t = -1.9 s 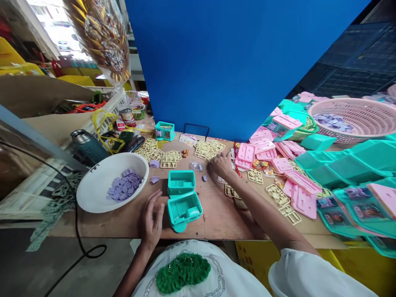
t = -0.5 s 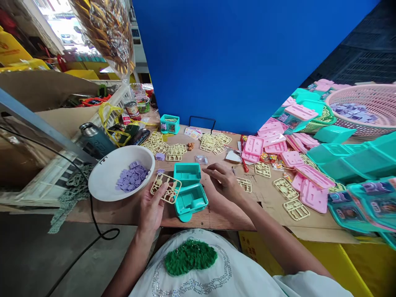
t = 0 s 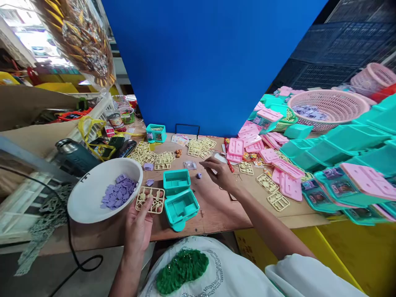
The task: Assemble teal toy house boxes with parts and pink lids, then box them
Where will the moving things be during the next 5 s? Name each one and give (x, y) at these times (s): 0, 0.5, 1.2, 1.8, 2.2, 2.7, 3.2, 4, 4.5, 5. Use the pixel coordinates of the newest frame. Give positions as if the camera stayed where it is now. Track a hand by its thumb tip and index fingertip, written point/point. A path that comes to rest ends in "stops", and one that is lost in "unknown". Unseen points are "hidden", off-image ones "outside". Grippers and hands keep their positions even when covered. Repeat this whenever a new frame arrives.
cream sprue of small accessories: (150, 200) (157, 200) (175, 200) (187, 196) (189, 197) (181, 196) (187, 198) (183, 196) (191, 202) (187, 207)
cream sprue of toy dishes: (246, 168) (246, 168) (246, 169) (251, 165) (208, 188) (198, 196) (207, 180) (192, 199) (203, 187) (201, 193)
left hand: (154, 197)/(150, 191) (160, 196)/(155, 188) (180, 199)/(173, 191) (182, 195)/(186, 189) (187, 195)/(187, 189) (191, 199)/(186, 184) (179, 192)/(186, 189) (176, 191)/(182, 190) (176, 190)/(182, 183) (180, 193)/(183, 185)
right hand: (207, 166)/(198, 164) (248, 169)/(242, 168) (242, 170)/(247, 167) (253, 165)/(252, 168) (212, 182)/(214, 188) (206, 189)/(207, 193) (217, 185)/(217, 188) (202, 189)/(204, 190) (209, 184)/(212, 184) (209, 187)/(210, 185)

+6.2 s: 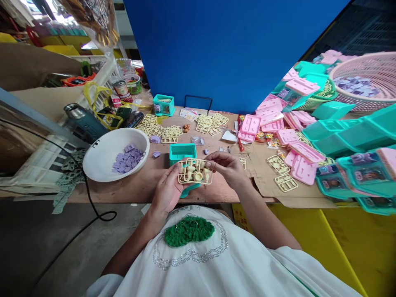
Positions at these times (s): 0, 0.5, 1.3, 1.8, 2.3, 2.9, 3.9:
cream sprue of toy dishes: (199, 172) (196, 172) (197, 172) (198, 172) (211, 169) (197, 173) (190, 168)
cream rectangular parts sprue: (242, 163) (242, 163) hidden hidden hidden hidden (233, 156)
left hand: (183, 162)/(188, 160) (185, 166)/(187, 163) (187, 167)/(192, 168) (187, 166)/(190, 168) (185, 165)/(189, 165) (191, 168)/(192, 168) (184, 164)/(186, 164)
right hand: (204, 165)/(206, 162) (205, 162)/(208, 166) (206, 159)/(210, 164) (206, 160)/(210, 165) (221, 155)/(223, 162) (218, 153)/(218, 159) (240, 157)/(239, 153)

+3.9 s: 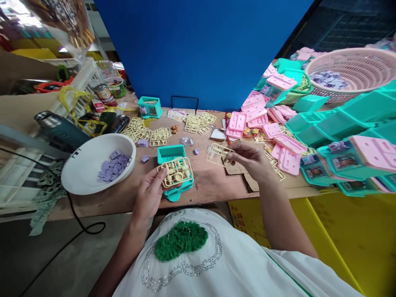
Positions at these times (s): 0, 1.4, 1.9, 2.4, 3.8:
teal toy house box: (178, 187) (172, 182) stops
cream sprue of toy dishes: (177, 172) (169, 178) (173, 178) stops
cream rectangular parts sprue: (220, 155) (168, 174) (172, 175) stops
small sticker sheet: (178, 115) (178, 115) (178, 115) (178, 115) (177, 106)
left hand: (169, 168)/(173, 167) (171, 185)/(165, 168) (161, 190)/(148, 173) (152, 186)/(144, 175) (152, 184)/(148, 177)
right hand: (226, 156)/(226, 151) (174, 176)/(174, 176) (191, 157)/(186, 154) (182, 114)/(184, 116) (178, 101)/(182, 104)

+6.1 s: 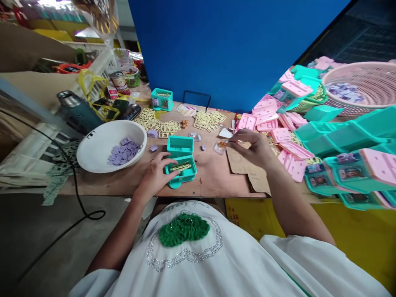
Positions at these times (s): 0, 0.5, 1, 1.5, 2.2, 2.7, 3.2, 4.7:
small bagged orange toy: (222, 144) (184, 165) (179, 169) (179, 172) (179, 172) (179, 172) (179, 172) hidden
small brown figurine: (184, 125) (184, 125) (184, 125) (184, 125) (184, 125) (183, 129) (200, 134) (205, 174)
left hand: (177, 169)/(177, 164) (175, 162)/(175, 163) (173, 164)/(175, 164) (175, 162)/(175, 160) (160, 166)/(160, 164) (157, 169)/(160, 166) (161, 169)/(162, 165) (184, 174)/(182, 175)
right hand: (227, 142)/(226, 144) (186, 162)/(187, 167) (181, 165)/(185, 170) (205, 151)/(201, 152) (208, 134)/(206, 134) (186, 128)/(183, 128) (201, 133)/(198, 131) (204, 181)/(199, 168)

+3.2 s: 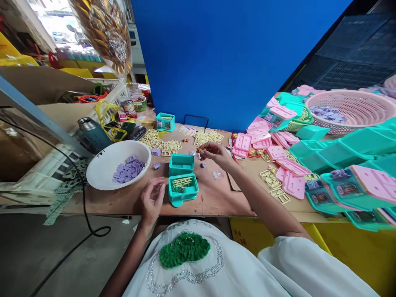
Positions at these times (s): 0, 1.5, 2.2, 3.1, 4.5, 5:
teal toy house box: (183, 188) (185, 191) (184, 196) (188, 197) (191, 192) (190, 189)
small brown figurine: (200, 153) (205, 191) (194, 193) hidden hidden hidden
small clear plastic cover with label: (217, 175) (217, 175) (217, 175) (194, 180) (200, 186) (200, 187)
left hand: (163, 186)/(164, 182) (185, 191)/(183, 192) (182, 187)/(182, 189) (190, 180)/(191, 182) (196, 199)/(199, 185) (195, 198)/(199, 185)
right hand: (200, 152)/(197, 150) (204, 198)/(199, 185) (203, 197)/(194, 190) (210, 182)/(197, 178) (198, 183)/(203, 186) (195, 183)/(204, 186)

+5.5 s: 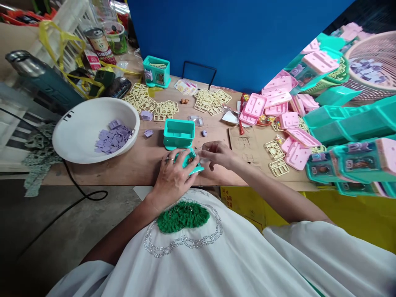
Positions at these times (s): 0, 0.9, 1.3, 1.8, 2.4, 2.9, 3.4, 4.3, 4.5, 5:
small brown figurine: hidden (191, 157) (192, 158) (194, 160) (200, 156) (200, 158) (200, 158) (200, 158) hidden hidden
small clear plastic cover with label: (197, 164) (191, 162) (189, 158) (195, 163) (200, 160) (202, 162) (202, 162) (202, 162) hidden hidden
small purple plastic piece: hidden hidden hidden hidden hidden hidden (148, 135) (187, 161) (185, 159) (182, 156)
left hand: (194, 171)/(198, 158) (190, 174)/(167, 145) (190, 177)/(168, 146) (189, 175)/(171, 147) (158, 159)/(153, 143) (115, 144)/(115, 142) (147, 139)/(150, 134) (188, 158)/(185, 163) (187, 156)/(188, 164) (182, 157)/(180, 153)
right hand: (194, 154)/(202, 157) (199, 170)/(189, 163) (188, 178)/(180, 164) (198, 170)/(198, 146) (194, 171)/(202, 144) (198, 167)/(202, 147) (207, 155)/(203, 148) (189, 167)/(181, 154) (187, 167)/(181, 163) (182, 156)/(188, 160)

